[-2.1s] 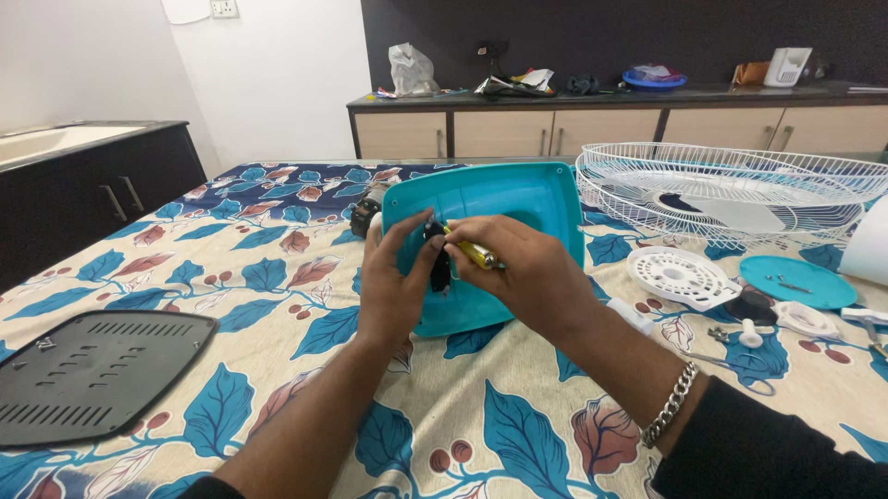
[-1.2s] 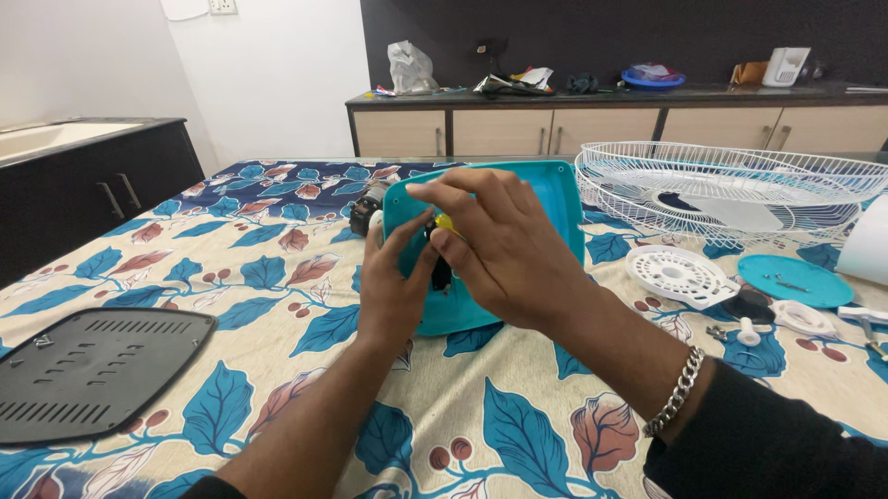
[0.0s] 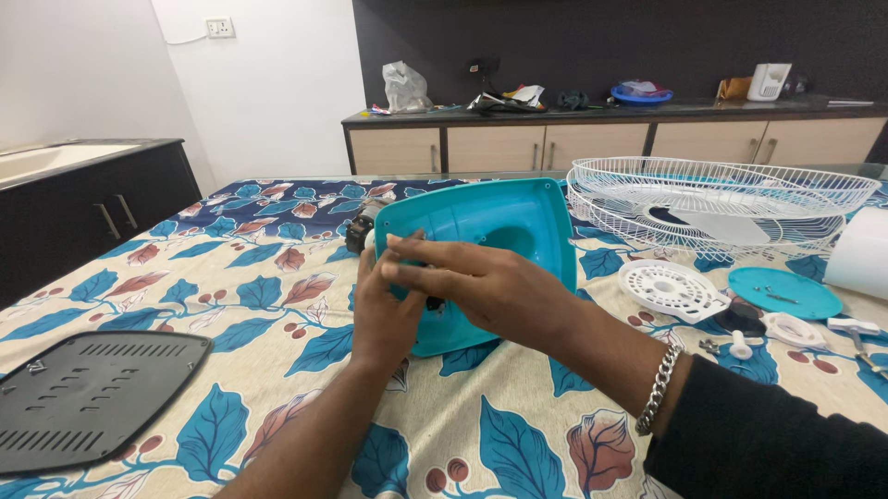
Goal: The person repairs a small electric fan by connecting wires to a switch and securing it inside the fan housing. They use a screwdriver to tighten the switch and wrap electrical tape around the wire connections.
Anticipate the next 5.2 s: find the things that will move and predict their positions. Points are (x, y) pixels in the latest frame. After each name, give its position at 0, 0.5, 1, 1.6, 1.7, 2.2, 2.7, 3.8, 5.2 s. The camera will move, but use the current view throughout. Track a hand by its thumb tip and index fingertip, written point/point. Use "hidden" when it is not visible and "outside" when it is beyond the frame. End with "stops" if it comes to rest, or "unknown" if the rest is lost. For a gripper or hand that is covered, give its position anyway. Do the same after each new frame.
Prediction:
yellow screwdriver: hidden hidden hidden hidden hidden hidden (455, 267) hidden (431, 270)
right hand: (434, 280)/(383, 264) (426, 279)/(397, 248) (434, 266)/(407, 246) (437, 277)/(410, 243) (447, 278)/(412, 248) (442, 284)/(406, 261) (463, 294)/(420, 270) (445, 270)/(404, 255) (430, 282)/(423, 259)

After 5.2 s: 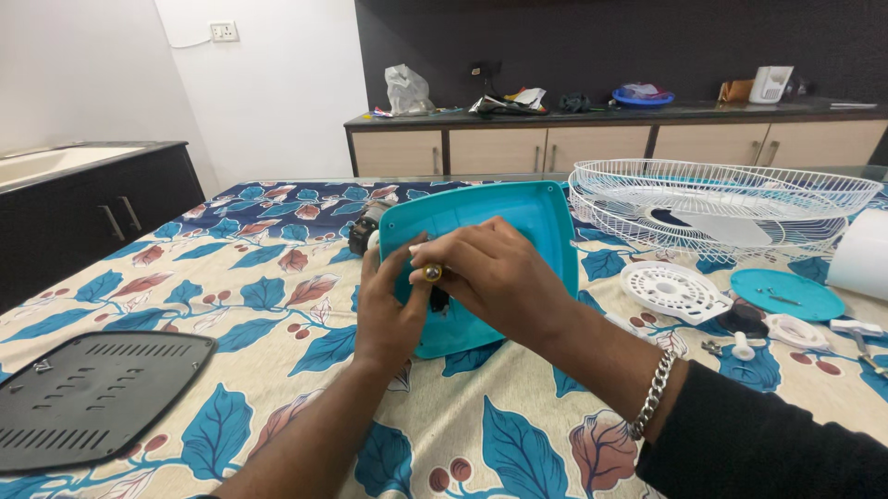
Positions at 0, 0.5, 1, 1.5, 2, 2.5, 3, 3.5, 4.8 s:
yellow screwdriver: (431, 272) (437, 258) (478, 241) (479, 325) (470, 337) (475, 339) (470, 348) (486, 345) (583, 264)
left hand: (426, 274)/(422, 237) (426, 270)/(420, 238) (426, 270)/(421, 238) (270, 282)/(270, 274) (182, 373)/(192, 358) (178, 383)/(183, 376) (189, 367)/(190, 366) (356, 361)/(348, 359) (335, 349)/(324, 331)
right hand: (431, 283)/(424, 261) (421, 276)/(433, 250) (465, 246)/(477, 226) (466, 340)/(468, 316) (465, 353)/(465, 331) (462, 353)/(466, 333) (459, 362)/(464, 344) (456, 356)/(461, 346) (550, 250)/(557, 256)

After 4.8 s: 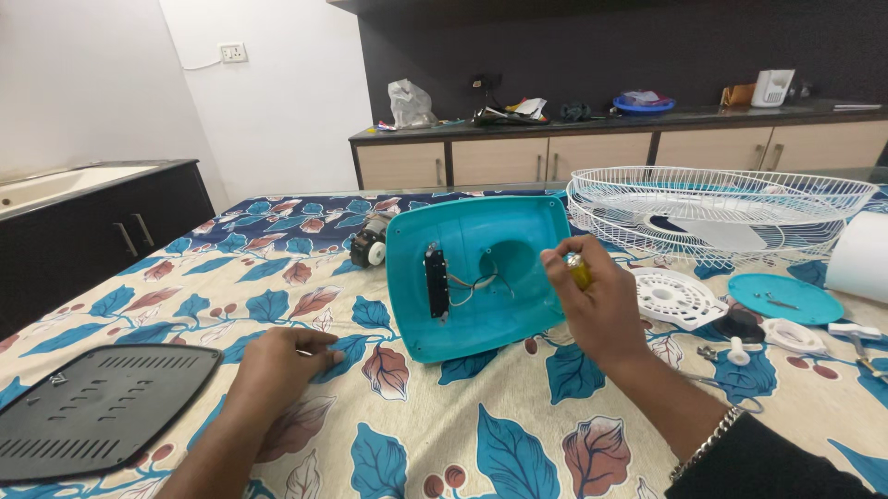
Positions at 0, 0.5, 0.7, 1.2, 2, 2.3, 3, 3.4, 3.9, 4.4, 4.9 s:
yellow screwdriver: (577, 272) (668, 295) (700, 353) (685, 358) stops
white cylindrical capacitor with wires: (618, 340) (618, 340) (618, 340) (618, 340) (547, 331) (506, 381) (512, 385) (510, 390) (512, 392) (512, 395) (540, 396)
left hand: (342, 358)/(331, 341) (410, 321)/(392, 295) (401, 313)/(383, 293) (412, 304)/(397, 290) (484, 334)/(481, 317) (463, 320)/(468, 316) (466, 323)/(468, 314) (466, 325)/(468, 317) (468, 324)/(470, 320) (469, 329)/(475, 321) (466, 331)/(479, 312)
right hand: (549, 258)/(556, 264) (648, 255)/(648, 236) (647, 330)/(646, 306) (601, 300)/(607, 297) (519, 298)/(513, 305) (482, 351)/(482, 350) (487, 324)/(482, 323) (480, 333)/(474, 336) (482, 331)/(470, 331) (481, 331)/(474, 345) (491, 331)/(494, 353)

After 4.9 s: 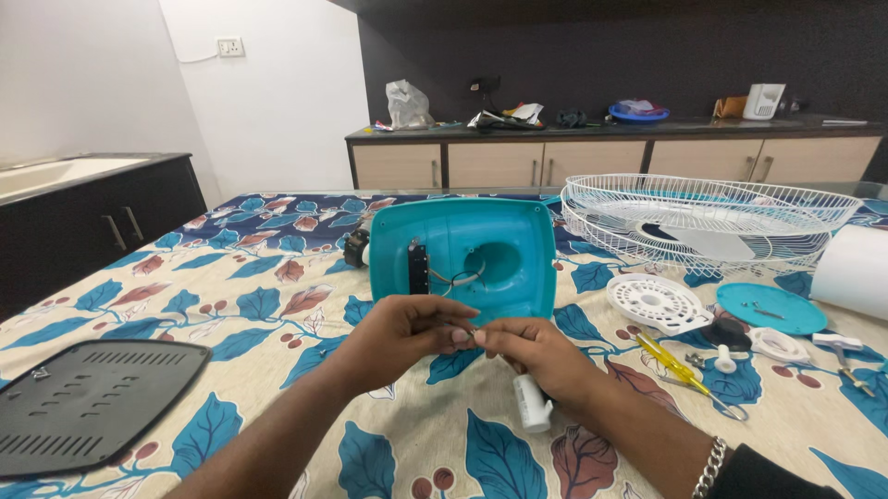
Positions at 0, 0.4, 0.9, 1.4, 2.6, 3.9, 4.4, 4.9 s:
white cylindrical capacitor with wires: (531, 402) (541, 404) (544, 413) (542, 414) (545, 401) (563, 376) (558, 377) (554, 378)
left hand: (459, 336)/(472, 317) (467, 336)/(476, 331) (470, 335)/(482, 333) (478, 333)/(486, 326) (484, 312)/(489, 313) (485, 326)/(486, 321) (483, 305)/(484, 343) (492, 324)/(488, 326)
right hand: (483, 337)/(486, 358) (482, 341)/(467, 349) (494, 335)/(484, 358) (501, 330)/(493, 350) (505, 314)/(494, 335) (504, 330)/(499, 349) (510, 336)/(500, 326) (511, 329)/(504, 330)

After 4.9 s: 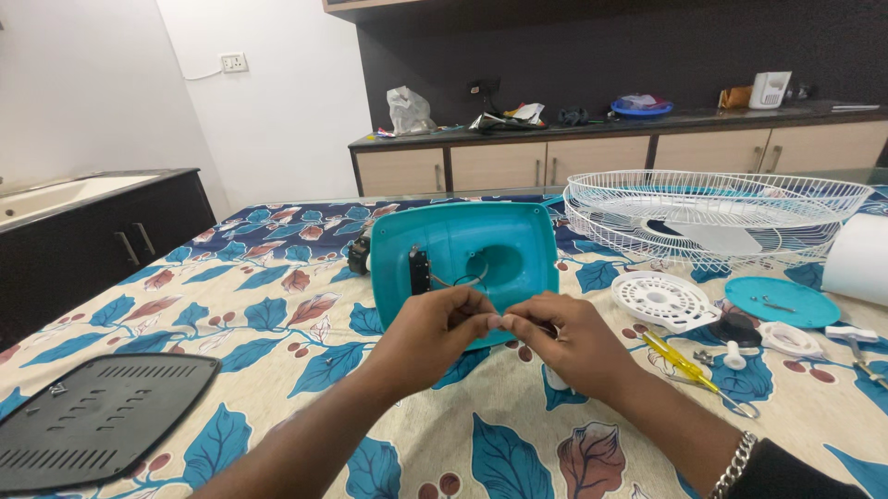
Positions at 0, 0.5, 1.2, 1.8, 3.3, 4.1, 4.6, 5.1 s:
left hand: (493, 325)/(489, 326) (467, 294)/(479, 337) (481, 338)/(477, 345) (471, 316)/(487, 341) (486, 329)/(502, 358) (474, 319)/(458, 292) (492, 315)/(504, 351) (480, 336)/(470, 342)
right hand: (513, 329)/(506, 330) (512, 328)/(507, 326) (495, 342)/(496, 335) (504, 332)/(500, 327) (508, 340)/(503, 332) (510, 310)/(502, 326) (512, 336)/(505, 326) (495, 343)/(497, 353)

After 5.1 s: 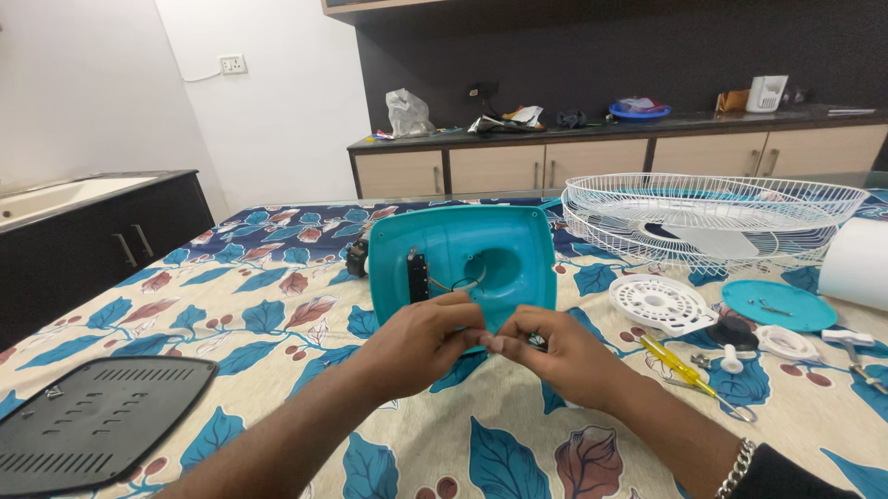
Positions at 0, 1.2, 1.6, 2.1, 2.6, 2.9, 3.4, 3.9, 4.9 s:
white cylindrical capacitor with wires: hidden (559, 371) (547, 370) (501, 367) stops
left hand: (480, 337)/(470, 343) (472, 310)/(456, 274) (457, 311)/(454, 298) (445, 301)/(455, 298) (447, 306)/(440, 289) (451, 308)/(445, 289) (458, 313)/(455, 289) (455, 314)/(458, 308) (452, 314)/(457, 307)
right hand: (495, 345)/(497, 354) (524, 301)/(514, 298) (500, 308)/(492, 302) (465, 305)/(459, 299) (464, 310)/(460, 306) (467, 312)/(462, 302) (474, 310)/(471, 307) (469, 316)/(469, 312) (472, 318)/(470, 306)

